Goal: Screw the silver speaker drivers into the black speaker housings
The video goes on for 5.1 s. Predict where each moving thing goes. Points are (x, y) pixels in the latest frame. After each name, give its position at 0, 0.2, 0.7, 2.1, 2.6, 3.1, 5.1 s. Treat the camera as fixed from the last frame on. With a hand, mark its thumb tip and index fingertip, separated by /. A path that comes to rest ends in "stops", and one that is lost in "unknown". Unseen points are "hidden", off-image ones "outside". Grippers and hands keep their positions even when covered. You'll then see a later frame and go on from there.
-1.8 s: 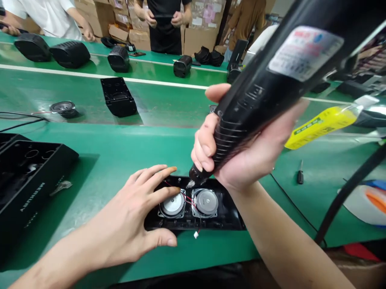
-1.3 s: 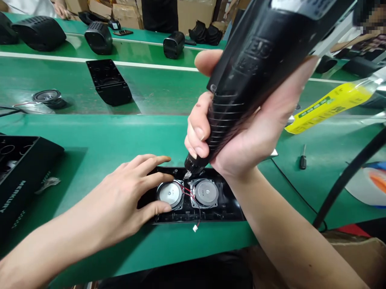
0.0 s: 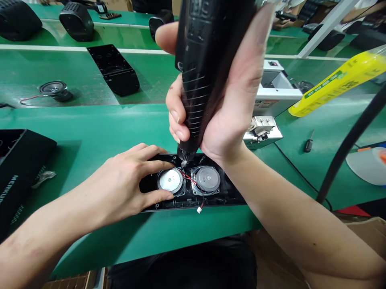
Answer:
black speaker housing with two silver drivers: (192, 183) (192, 183) (189, 185) hidden hidden (216, 191) (212, 198)

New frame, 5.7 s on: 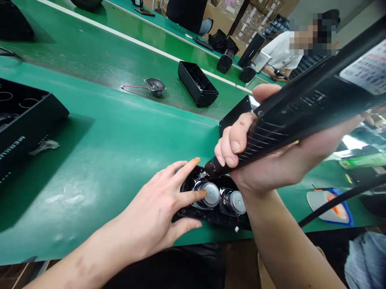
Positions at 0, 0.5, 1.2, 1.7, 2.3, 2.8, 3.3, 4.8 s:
black electric screwdriver: (302, 108) (292, 114) (297, 114) (282, 118) (286, 107) hidden outside outside
black speaker housing with two silver drivers: (216, 202) (216, 202) (215, 200) (216, 198) (215, 200) (243, 205) (243, 205) hidden
left hand: (195, 218)/(207, 193) (198, 217)/(208, 193) (199, 215)/(207, 192) (198, 211)/(207, 190) (192, 216)/(204, 193) (254, 203)/(261, 193) (257, 207)/(274, 212) unknown

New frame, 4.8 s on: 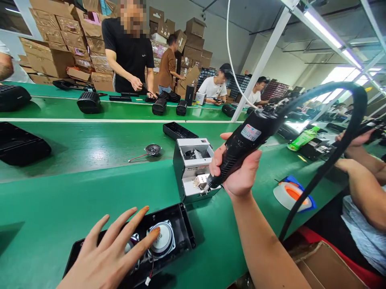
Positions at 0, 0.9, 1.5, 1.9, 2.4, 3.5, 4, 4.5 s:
black electric screwdriver: (241, 147) (224, 193) (209, 200) (202, 203) (203, 233) (241, 149) (268, 180) (147, 241)
right hand: (261, 146)/(223, 138) (254, 178)/(209, 168) (237, 201)/(192, 185) (231, 209)/(185, 193) (222, 260)/(176, 223) (267, 151)/(222, 143) (339, 178)/(264, 143) (137, 213)/(138, 187)

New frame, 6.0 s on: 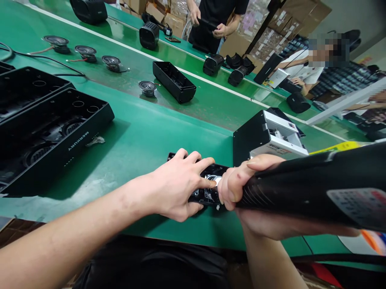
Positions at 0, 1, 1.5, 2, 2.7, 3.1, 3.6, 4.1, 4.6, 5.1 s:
black electric screwdriver: (308, 189) outside outside hidden (378, 169) (358, 166) (339, 165) (372, 198) outside outside
black speaker housing with two silver drivers: (205, 183) hidden hidden hidden (215, 189) (214, 189) (213, 189) (214, 190) (215, 190) (206, 189)

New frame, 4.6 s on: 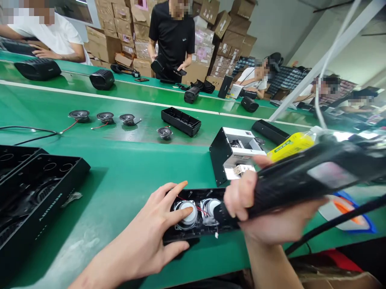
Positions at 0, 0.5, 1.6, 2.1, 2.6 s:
black electric screwdriver: (293, 183) (321, 140) hidden (210, 177) (205, 177)
black speaker housing with two silver drivers: (200, 214) (193, 214) (200, 212) (193, 219) (196, 217)
left hand: (179, 237)/(191, 215) (167, 228)/(178, 211) (177, 241)/(184, 215) (180, 248)/(187, 219) (181, 249)/(185, 220)
right hand: (355, 197)/(262, 159) (374, 139)/(295, 130) unknown

